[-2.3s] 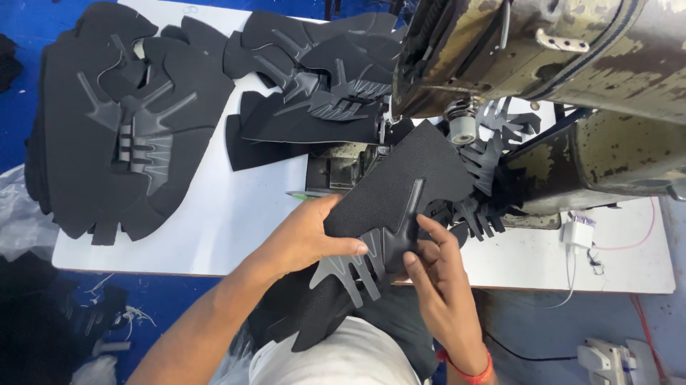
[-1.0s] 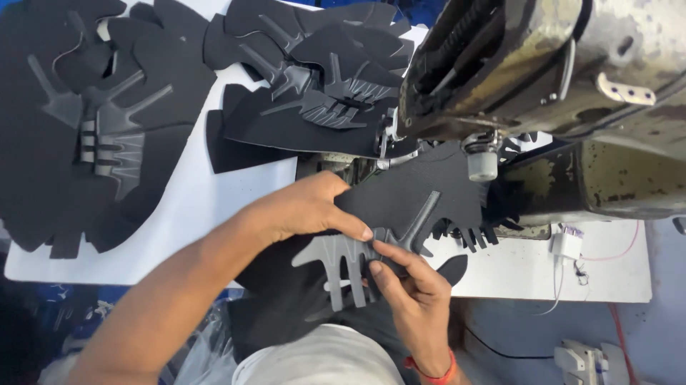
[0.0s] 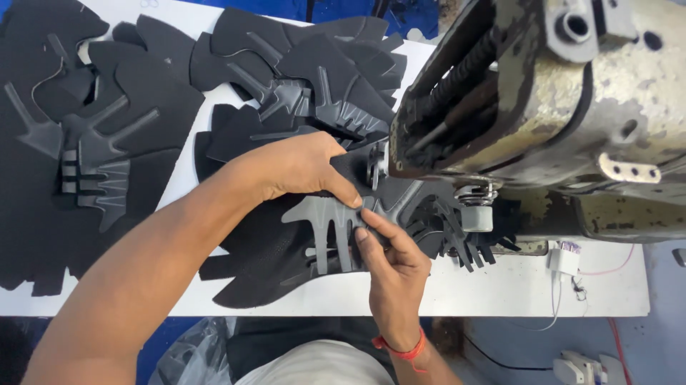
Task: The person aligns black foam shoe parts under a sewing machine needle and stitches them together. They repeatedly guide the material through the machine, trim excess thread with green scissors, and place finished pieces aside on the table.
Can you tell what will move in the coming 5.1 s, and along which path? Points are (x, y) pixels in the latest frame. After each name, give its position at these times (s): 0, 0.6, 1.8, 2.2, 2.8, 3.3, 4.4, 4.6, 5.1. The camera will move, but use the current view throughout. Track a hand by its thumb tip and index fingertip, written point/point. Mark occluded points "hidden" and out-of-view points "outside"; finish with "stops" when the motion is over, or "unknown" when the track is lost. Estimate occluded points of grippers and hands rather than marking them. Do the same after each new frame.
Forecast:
black shoe upper with gray overlay: (348, 216) (350, 208) (340, 215) (342, 217) (345, 218) (345, 217) (348, 201) (349, 200) (347, 186)
left hand: (353, 204)/(349, 199) (355, 182)/(364, 171) (356, 201)/(349, 135) (356, 198)/(350, 135) (364, 204)/(346, 138) (365, 211)/(346, 138) (367, 198)/(357, 115) (366, 197)/(358, 113) (352, 176)/(343, 106)
right hand: (364, 236)/(366, 212) (383, 206)/(386, 202) (382, 226)/(372, 206) (379, 221)/(373, 207) (385, 222)/(373, 209) (388, 216)/(389, 195) (393, 192)/(397, 173) (392, 192)/(397, 173) (337, 278)/(329, 288)

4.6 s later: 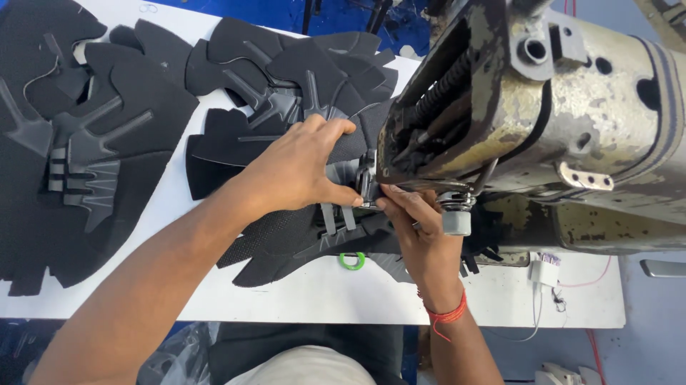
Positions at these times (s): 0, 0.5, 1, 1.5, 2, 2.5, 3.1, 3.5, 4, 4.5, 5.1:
black shoe upper with gray overlay: (339, 210) (337, 196) (350, 199) (339, 193) (340, 190) (342, 190) (331, 189) (331, 189) (331, 189) (331, 189) (370, 195)
black shoe upper with gray overlay: (311, 105) (311, 105) (311, 105) (311, 105) (311, 105) (311, 105) (259, 202) (251, 217) (255, 220) (203, 126) (291, 88)
green scissors: (349, 257) (349, 257) (349, 257) (349, 257) (349, 257) (349, 257) (304, 245) (326, 281) (307, 254) (315, 267) (326, 255)
left hand: (356, 207)/(350, 128) (342, 186)/(336, 120) (342, 217)/(338, 201) (343, 217)/(344, 216) (346, 213)/(349, 220) (355, 217)/(362, 225) (286, 207)/(264, 160) (275, 204)/(278, 164) (275, 206)/(282, 182) (207, 91)/(213, 57) (351, 168)/(359, 124)
right hand: (380, 203)/(385, 185) (326, 286)/(318, 296) (424, 252)/(438, 225) (405, 225)/(374, 192) (398, 213)/(371, 188) (411, 214)/(378, 185) (347, 272)/(343, 257) (354, 316)/(359, 302) (310, 289)/(347, 248) (327, 282)/(346, 269) (475, 238)/(492, 202)

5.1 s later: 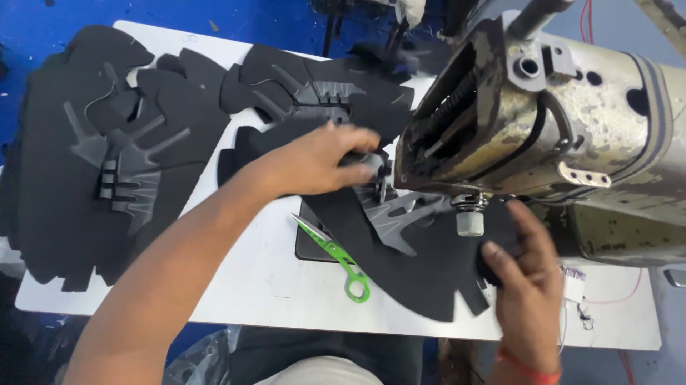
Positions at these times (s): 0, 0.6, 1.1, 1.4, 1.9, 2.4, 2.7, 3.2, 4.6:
black shoe upper with gray overlay: (384, 203) (372, 218) (370, 211) (366, 202) (367, 203) (362, 202) (351, 205) stops
left hand: (366, 178)/(374, 138) (366, 212)/(354, 171) (362, 198)/(363, 156) (369, 183)/(390, 168) (387, 164)/(407, 157) (357, 176)/(317, 129) (360, 211)/(326, 141) (360, 224)/(349, 162) (356, 214)/(362, 171)
right hand: (486, 246)/(502, 212) (427, 217)/(386, 196) (423, 216)/(386, 197) (408, 231)/(385, 205) (401, 232)/(385, 205) (431, 209)/(429, 202) (401, 200)/(398, 189) (394, 224)/(388, 210) (381, 217)/(376, 209)

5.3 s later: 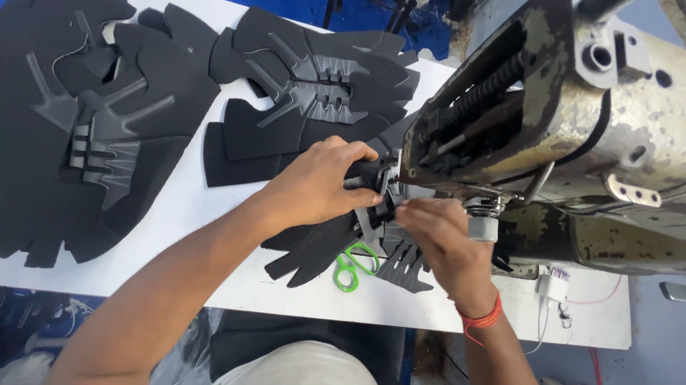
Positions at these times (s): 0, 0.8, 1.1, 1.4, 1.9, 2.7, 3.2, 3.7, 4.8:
black shoe upper with gray overlay: (364, 209) (366, 198) (368, 186) (362, 199) (363, 197) (356, 189) (369, 187) (362, 187) (371, 191)
left hand: (377, 203)/(374, 158) (383, 210)/(359, 153) (379, 202)/(381, 142) (373, 199)/(393, 147) (373, 201)/(393, 139) (367, 182)/(367, 139) (376, 202)/(364, 175) (373, 200)/(361, 169) (362, 178)/(355, 168)
right hand: (406, 223)/(404, 207) (427, 212)/(402, 193) (420, 220)/(403, 198) (414, 225)/(403, 199) (419, 217)/(407, 189) (375, 264)/(354, 250) (450, 229)/(452, 205) (421, 224)/(398, 191) (435, 257)/(444, 224)

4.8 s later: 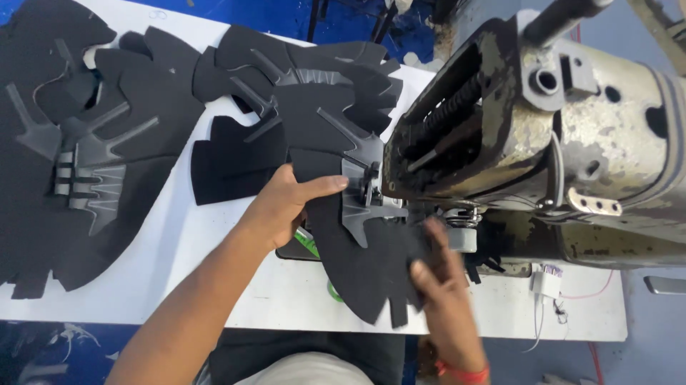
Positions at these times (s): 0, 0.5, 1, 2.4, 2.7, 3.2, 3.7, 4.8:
black shoe upper with gray overlay: (354, 198) (343, 206) (341, 198) (357, 192) (355, 188) (358, 202) (341, 198) (339, 196)
left hand: (342, 186)/(337, 177) (368, 233)/(371, 227) (362, 219)/(361, 214) (370, 173)/(356, 157) (372, 171)/(366, 157) (361, 181)/(349, 131) (347, 214)/(341, 172) (344, 212)/(339, 172)
right hand: (420, 260)/(429, 226) (421, 228)/(388, 205) (416, 228)/(381, 205) (394, 241)/(378, 208) (392, 246)/(379, 210) (419, 200)/(416, 199) (371, 233)/(369, 206) (365, 222)/(367, 213)

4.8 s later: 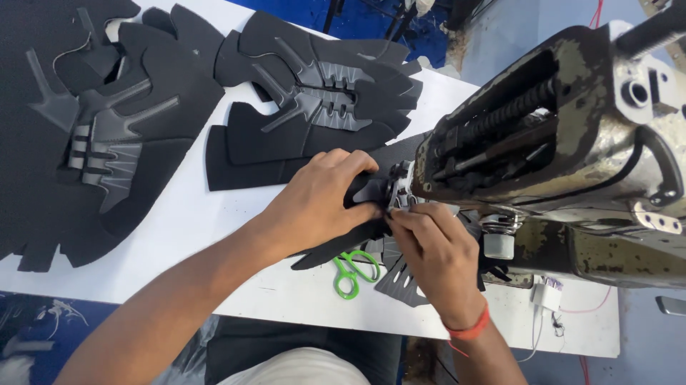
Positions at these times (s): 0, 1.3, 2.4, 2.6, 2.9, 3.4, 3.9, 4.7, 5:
left hand: (374, 211)/(371, 170) (374, 206)/(368, 173) (382, 206)/(365, 169) (381, 207)/(366, 169) (381, 207)/(363, 170) (387, 215)/(363, 170) (386, 209)/(374, 160) (381, 200)/(387, 140) (379, 187)/(382, 175)
right hand: (395, 222)/(400, 213) (394, 223)/(396, 211) (408, 230)/(406, 209) (402, 228)/(401, 210) (402, 226)/(398, 210) (406, 235)/(402, 213) (412, 225)/(409, 203) (376, 272)/(374, 265) (389, 258)/(370, 248)

